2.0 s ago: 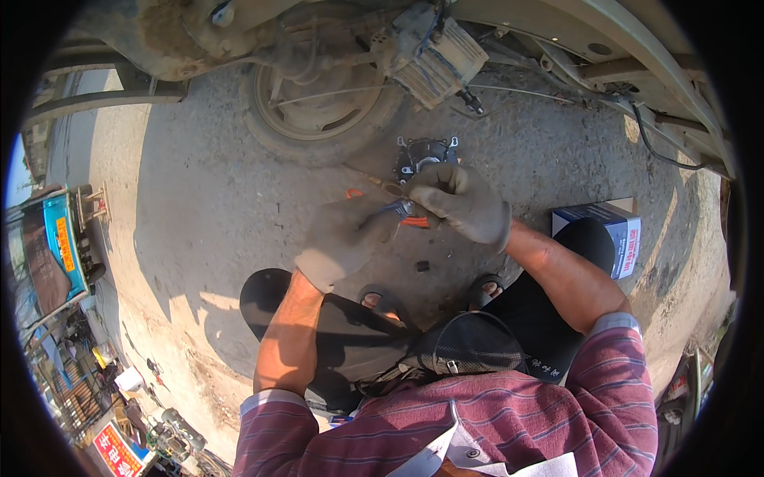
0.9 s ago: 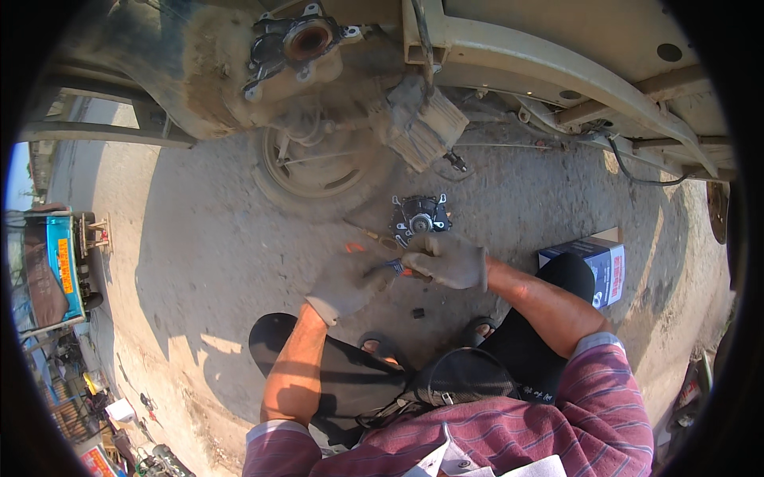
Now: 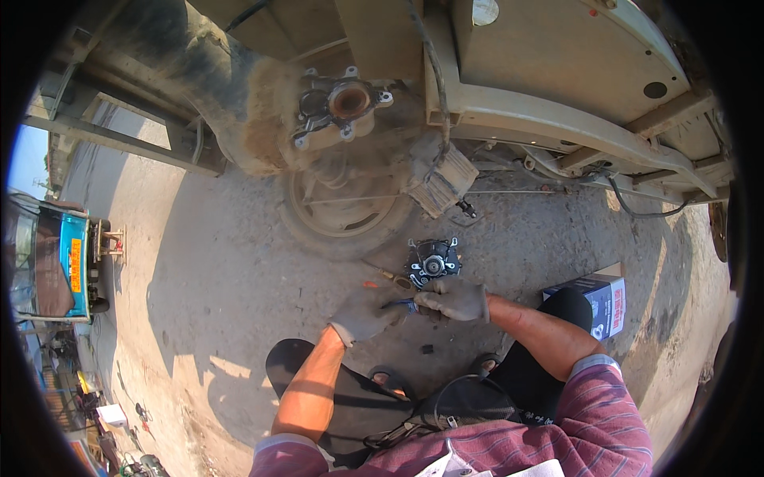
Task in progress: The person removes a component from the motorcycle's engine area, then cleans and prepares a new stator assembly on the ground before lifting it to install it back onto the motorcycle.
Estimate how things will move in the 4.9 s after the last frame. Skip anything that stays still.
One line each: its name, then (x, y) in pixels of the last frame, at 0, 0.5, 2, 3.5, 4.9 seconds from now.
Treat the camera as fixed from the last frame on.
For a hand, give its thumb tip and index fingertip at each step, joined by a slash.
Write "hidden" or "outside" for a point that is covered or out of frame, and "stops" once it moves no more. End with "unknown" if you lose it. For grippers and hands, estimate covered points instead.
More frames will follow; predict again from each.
blue sealant tube: (405, 304) (398, 284) (366, 255) (340, 308) (340, 308)
old dusty finned electric motor: (439, 179) (438, 180) (473, 181) stops
left hand: (403, 310)/(407, 303) (398, 291)/(397, 287) (364, 261)/(363, 259) (415, 291)/(412, 270) (402, 267)/(407, 259)
right hand: (416, 298)/(422, 312) (476, 178)/(472, 172) (500, 130)/(499, 146) (478, 151)/(482, 141) (464, 252)/(447, 260)

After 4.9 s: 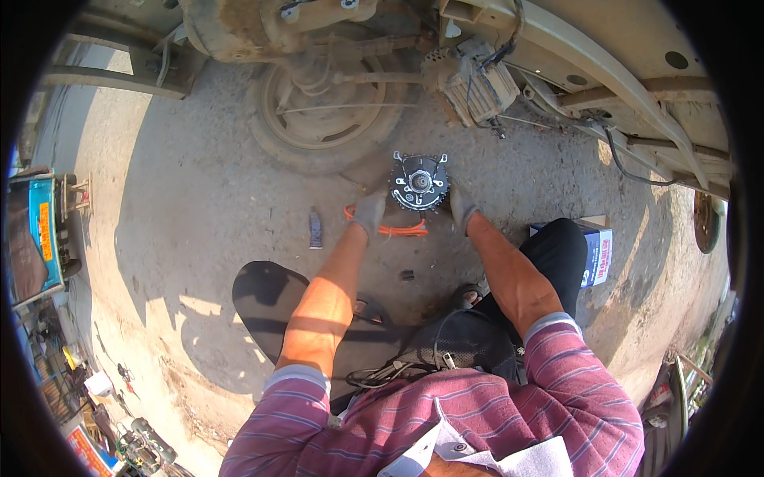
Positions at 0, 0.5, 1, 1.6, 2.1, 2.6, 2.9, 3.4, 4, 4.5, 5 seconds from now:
new black and silver electric motor with orange cables: (419, 182) (416, 177) (380, 180) (374, 195) (392, 182) (417, 181) (432, 184) (448, 203) (449, 212) hidden hidden
left hand: (380, 187)/(385, 180) (376, 176)/(384, 163) (330, 168)/(355, 153) (311, 170)/(337, 156) (339, 179)/(359, 156) (339, 170)/(356, 150) (342, 175)/(356, 158) (349, 189)/(357, 174) (354, 191)/(365, 175) (346, 182)/(361, 159) (456, 297)/(438, 255)
right hand: (449, 175)/(430, 182) (451, 169)/(433, 165) (441, 165)/(426, 169) (470, 190)/(408, 173) (499, 155)/(413, 141) (486, 153)/(412, 139) unknown

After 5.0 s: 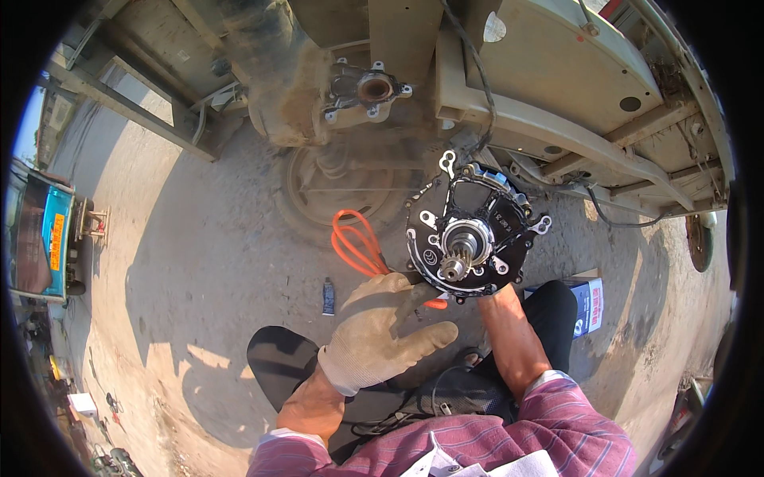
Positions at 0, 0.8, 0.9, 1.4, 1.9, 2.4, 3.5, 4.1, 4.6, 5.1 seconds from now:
new black and silver electric motor with orange cables: hidden (492, 150) (502, 148) (516, 104) (503, 83) (382, 83) (370, 85) (388, 95) (398, 83) (464, 62)
left hand: (449, 330)/(434, 300) (480, 253)/(452, 202) (480, 250)/(459, 201) (486, 193)/(482, 170) (484, 176)/(481, 149) (501, 178)/(515, 156) (382, 175)/(414, 185) (389, 166)/(406, 200) (406, 159)/(413, 183) (462, 163)/(443, 182)

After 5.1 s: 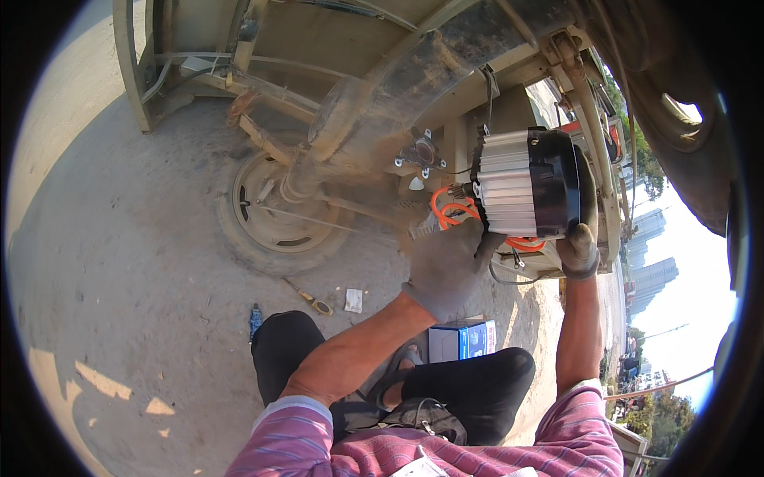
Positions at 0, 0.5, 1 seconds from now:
new black and silver electric motor with orange cables: (528, 184) (518, 165) (510, 156)
left hand: (501, 237)/(476, 244) (492, 218)/(464, 231) (484, 210)/(460, 220)

